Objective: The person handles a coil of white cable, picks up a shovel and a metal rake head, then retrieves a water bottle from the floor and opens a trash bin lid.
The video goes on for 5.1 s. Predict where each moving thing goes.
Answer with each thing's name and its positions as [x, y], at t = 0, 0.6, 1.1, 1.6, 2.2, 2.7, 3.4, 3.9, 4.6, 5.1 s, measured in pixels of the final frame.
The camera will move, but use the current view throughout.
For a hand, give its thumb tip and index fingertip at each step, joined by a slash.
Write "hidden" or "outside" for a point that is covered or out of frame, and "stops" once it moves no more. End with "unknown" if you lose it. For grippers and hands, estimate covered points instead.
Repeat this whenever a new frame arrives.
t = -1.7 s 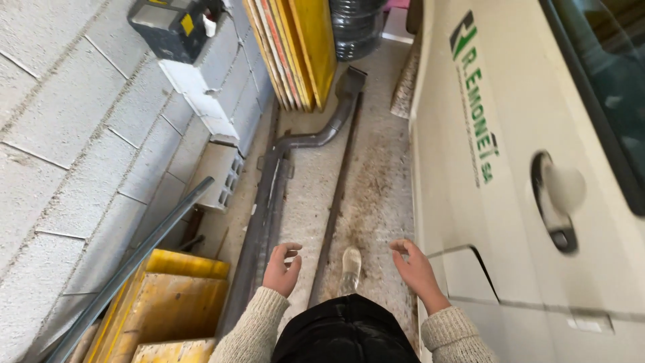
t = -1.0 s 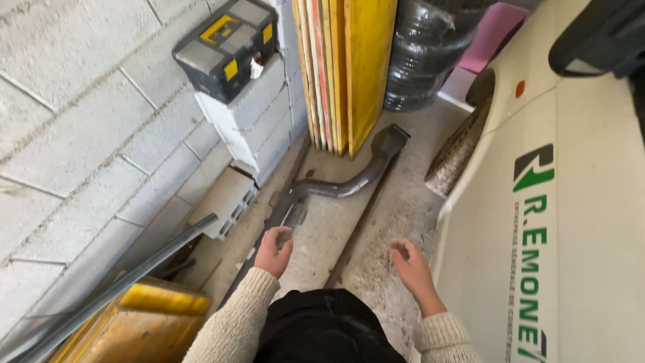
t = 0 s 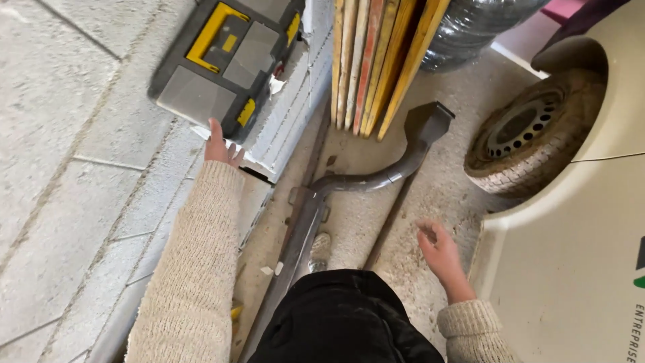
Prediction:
black and yellow toolbox: [228, 58] [226, 55] [228, 44] [231, 59] [231, 59] [231, 59] [231, 59] hidden hidden hidden
left hand: [210, 114]/[211, 138] [214, 102]/[232, 129] [213, 96]/[230, 115] [247, 118]/[253, 145] [404, 191]/[421, 205] [389, 182]/[407, 189] [345, 256]/[346, 245] [304, 354]/[297, 336] outside outside
right hand: [420, 233]/[419, 223] [407, 219]/[408, 209] [409, 225]/[411, 215] [404, 225]/[405, 215] [396, 220]/[405, 197] [444, 277]/[453, 268] [470, 322]/[474, 307] [467, 352]/[466, 336] outside/[397, 360] outside

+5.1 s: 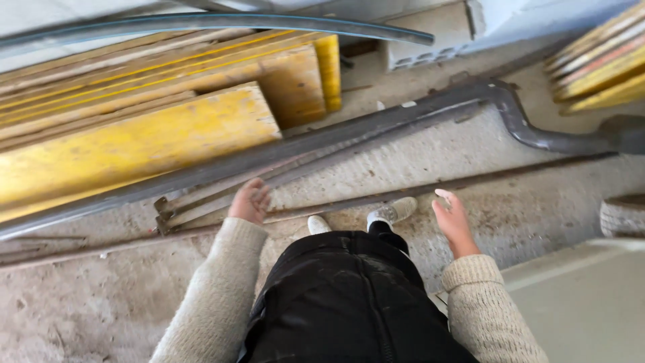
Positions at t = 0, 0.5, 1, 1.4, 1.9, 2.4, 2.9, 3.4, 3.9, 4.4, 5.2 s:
left hand: [259, 189]/[259, 179] [259, 202]/[261, 193] [254, 200]/[252, 190] [226, 262]/[220, 254] [175, 290]/[167, 283] [110, 350]/[106, 341] outside outside outside outside outside
right hand: [429, 200]/[440, 193] [416, 191]/[421, 179] [403, 169]/[406, 158] [343, 141]/[339, 131] [267, 164]/[263, 152] [144, 216]/[144, 203] [45, 240]/[49, 229] outside outside outside outside

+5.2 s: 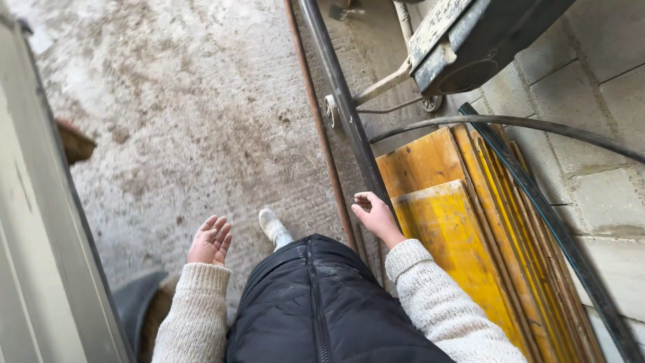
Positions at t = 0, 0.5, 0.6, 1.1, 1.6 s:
left hand: [215, 231]/[213, 219] [194, 121]/[197, 110] [193, 105]/[196, 96] [185, 8]/[187, 4] outside
right hand: [352, 207]/[356, 196] [309, 105]/[310, 102] [307, 89]/[308, 86] outside outside

